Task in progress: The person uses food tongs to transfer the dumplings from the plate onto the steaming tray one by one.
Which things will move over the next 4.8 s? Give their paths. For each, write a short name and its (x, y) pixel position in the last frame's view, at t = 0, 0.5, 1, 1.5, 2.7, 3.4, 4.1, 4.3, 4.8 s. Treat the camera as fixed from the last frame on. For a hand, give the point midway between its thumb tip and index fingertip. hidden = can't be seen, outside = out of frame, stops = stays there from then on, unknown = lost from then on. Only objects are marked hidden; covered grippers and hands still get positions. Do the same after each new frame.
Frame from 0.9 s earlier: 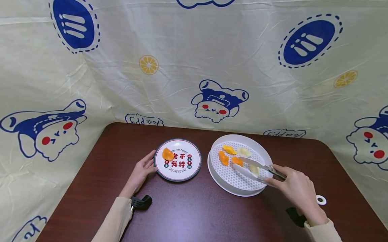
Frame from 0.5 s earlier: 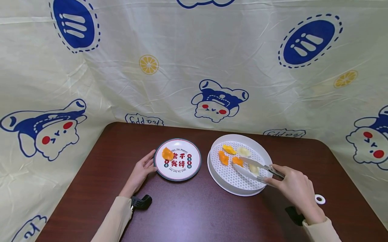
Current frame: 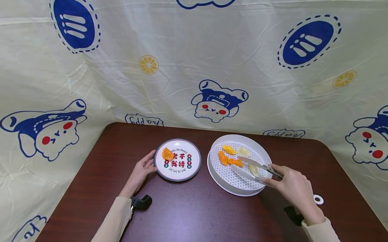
metal food tongs: (260, 172) (242, 166) (210, 164) (194, 167) (196, 164) (223, 167) (248, 173) (253, 176) (257, 180)
orange dumpling: (167, 154) (167, 154) (167, 154) (167, 154) (175, 155) (199, 156) (223, 159) (227, 163) (232, 169)
right hand: (271, 171) (253, 166) (220, 163) (202, 165) (205, 161) (233, 164) (259, 171) (263, 174) (267, 178)

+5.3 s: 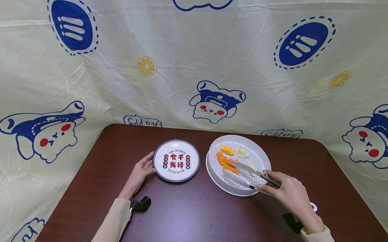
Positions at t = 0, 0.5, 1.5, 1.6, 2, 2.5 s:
metal food tongs: (255, 180) (244, 174) (209, 182) (208, 183) (206, 189) (206, 192)
right hand: (266, 177) (256, 173) (220, 182) (219, 184) (216, 189) (215, 191)

